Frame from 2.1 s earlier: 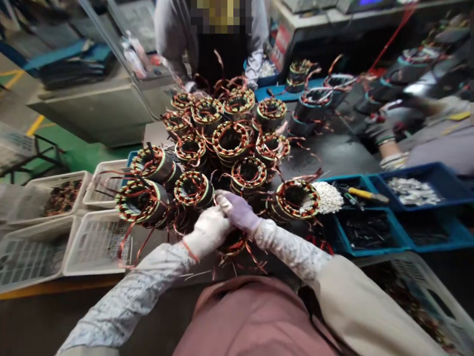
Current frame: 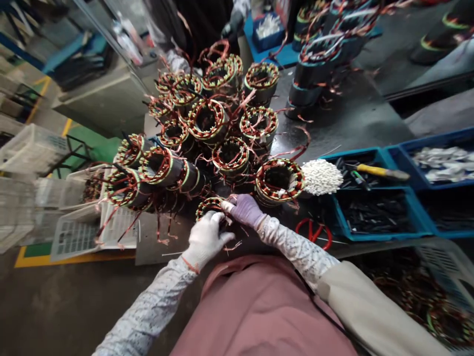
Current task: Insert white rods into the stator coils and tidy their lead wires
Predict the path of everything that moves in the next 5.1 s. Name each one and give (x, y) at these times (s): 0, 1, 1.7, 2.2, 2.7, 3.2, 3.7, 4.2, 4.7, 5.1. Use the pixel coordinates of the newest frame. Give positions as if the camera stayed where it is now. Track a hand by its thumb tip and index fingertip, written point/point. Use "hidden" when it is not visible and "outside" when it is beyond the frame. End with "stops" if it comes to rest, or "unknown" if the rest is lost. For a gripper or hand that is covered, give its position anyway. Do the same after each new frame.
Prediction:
copper-wound stator: (214, 214) (209, 211) (175, 226) (187, 224) stops
copper-wound stator: hidden hidden (206, 213) (213, 212) (217, 214) (217, 210) (214, 211) (214, 212) (214, 209) (207, 211)
left hand: (231, 232)/(223, 220) (214, 223)/(216, 218) (185, 240)/(190, 239) (191, 233)/(198, 225) (227, 209)/(218, 214) (217, 225)/(217, 224) (208, 206)/(213, 208) (216, 222)/(214, 224) (219, 234)/(219, 232) (223, 230)/(224, 226)
right hand: (222, 206)/(226, 211) (200, 191)/(197, 190) (222, 213)/(219, 208) (212, 202)/(211, 202) (225, 228)/(226, 212) (225, 227)/(223, 215) (223, 226)/(221, 214) (221, 227)/(222, 214) (236, 199)/(229, 196) (205, 190)/(202, 192)

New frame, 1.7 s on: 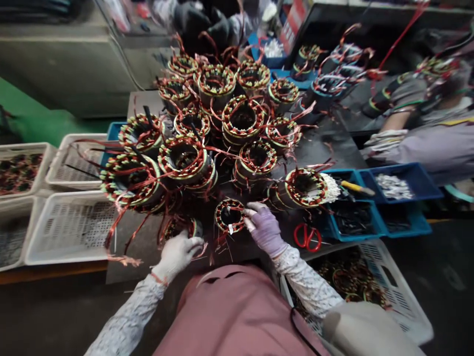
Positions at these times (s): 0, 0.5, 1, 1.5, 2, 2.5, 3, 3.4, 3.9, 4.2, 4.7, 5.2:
copper-wound stator: (180, 231) (189, 228) (189, 228) (189, 228) (189, 228) (189, 228) (189, 228) (189, 228) hidden hidden hidden hidden
copper-wound stator: (230, 217) (229, 215) (234, 217) (234, 214) (232, 215) (231, 216) (234, 213) (226, 214) (188, 230) (188, 226) (192, 223) (192, 223)
left hand: (197, 248)/(199, 247) (210, 239)/(214, 230) (247, 213)/(236, 217) (235, 230)/(233, 228) (233, 209)/(232, 211) (233, 227)/(230, 229) (236, 239)/(234, 237) (240, 234)/(237, 230) (203, 241)/(200, 241) (204, 241)/(201, 238) (230, 211)/(237, 202) unknown
right hand: (245, 217)/(241, 211) (226, 204)/(224, 204) (239, 232)/(239, 215) (242, 231)/(238, 218) (239, 230)/(235, 218) (238, 232)/(235, 218) (259, 203)/(246, 199) (228, 191)/(220, 193) (246, 217)/(241, 213) (225, 207)/(222, 207) (237, 232)/(234, 222) (242, 225)/(237, 219)

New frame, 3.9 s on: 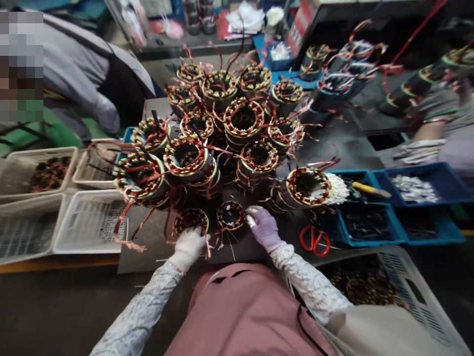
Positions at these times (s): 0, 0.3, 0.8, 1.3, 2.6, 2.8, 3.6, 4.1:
copper-wound stator: (231, 216) (229, 215) (236, 215) (235, 217) (237, 215) (239, 216) (231, 215) (199, 222)
left hand: (205, 237)/(203, 237) (206, 237)/(204, 234) (232, 208)/(239, 200) unknown
right hand: (247, 216)/(243, 211) (228, 205)/(225, 205) (240, 230)/(237, 220) (244, 224)/(240, 218) (242, 225)/(241, 213) (248, 227)/(245, 215) (228, 202)/(230, 193) (267, 228)/(256, 220)

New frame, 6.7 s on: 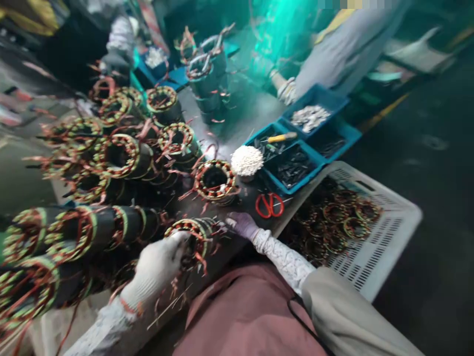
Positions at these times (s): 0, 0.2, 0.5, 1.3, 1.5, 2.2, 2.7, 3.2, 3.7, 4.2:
black insulating sleeve: hidden hidden hidden (214, 241) (203, 246) (206, 244) (207, 243) (208, 248) stops
left hand: (179, 252)/(186, 244) (187, 274)/(194, 252) (202, 257)/(196, 260) (200, 268)/(197, 255) (200, 267)/(196, 255) (199, 266)/(197, 255) (195, 265)/(196, 257) stops
right hand: (226, 222)/(223, 222) (272, 202)/(266, 198) (297, 170)/(292, 168) (223, 249)/(218, 243) (210, 247)/(207, 240) (200, 256)/(197, 240) (275, 180)/(273, 178) (288, 170)/(287, 171) (224, 233)/(223, 234) (211, 241)/(210, 240)

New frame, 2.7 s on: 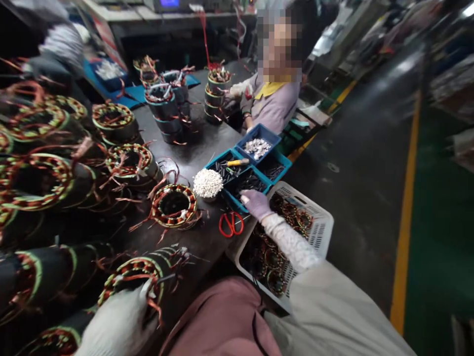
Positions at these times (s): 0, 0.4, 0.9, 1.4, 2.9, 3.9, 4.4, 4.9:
black insulating sleeve: (166, 278) (167, 284) (169, 285) (168, 288) (163, 292) (159, 293) (157, 292) (161, 286)
left hand: (149, 311)/(151, 299) (148, 315)/(150, 299) (149, 317)/(148, 302) (148, 316)/(150, 297) (147, 317)/(143, 305) (142, 313)/(144, 300) (145, 311)/(145, 302) (148, 315)/(146, 299)
right hand: (236, 201)/(234, 198) (246, 191)/(246, 192) (186, 263)/(184, 264) (171, 274)/(170, 274) (211, 230)/(208, 231) (181, 252)/(180, 252) (235, 202)/(239, 203) (243, 187)/(244, 186)

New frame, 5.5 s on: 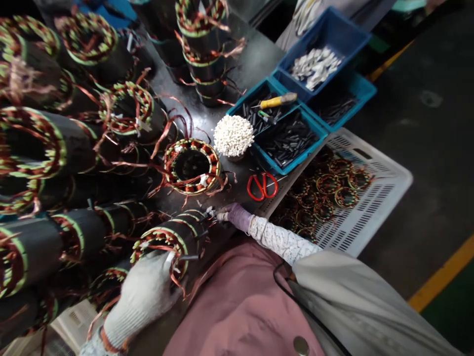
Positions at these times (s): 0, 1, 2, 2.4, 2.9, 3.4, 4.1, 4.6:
left hand: (174, 275)/(173, 262) (146, 278)/(149, 249) (148, 268)/(138, 244) (161, 269)/(172, 260) (134, 274)/(142, 258) (169, 306)/(178, 272) (80, 294)/(98, 301) (167, 290)/(153, 300)
right hand: (212, 216)/(215, 218) (218, 213)/(209, 203) (183, 263)/(165, 247) (182, 258)/(165, 241) (186, 262)/(165, 244) (185, 260)/(167, 244) (191, 262)/(165, 245) (187, 271)/(168, 248)

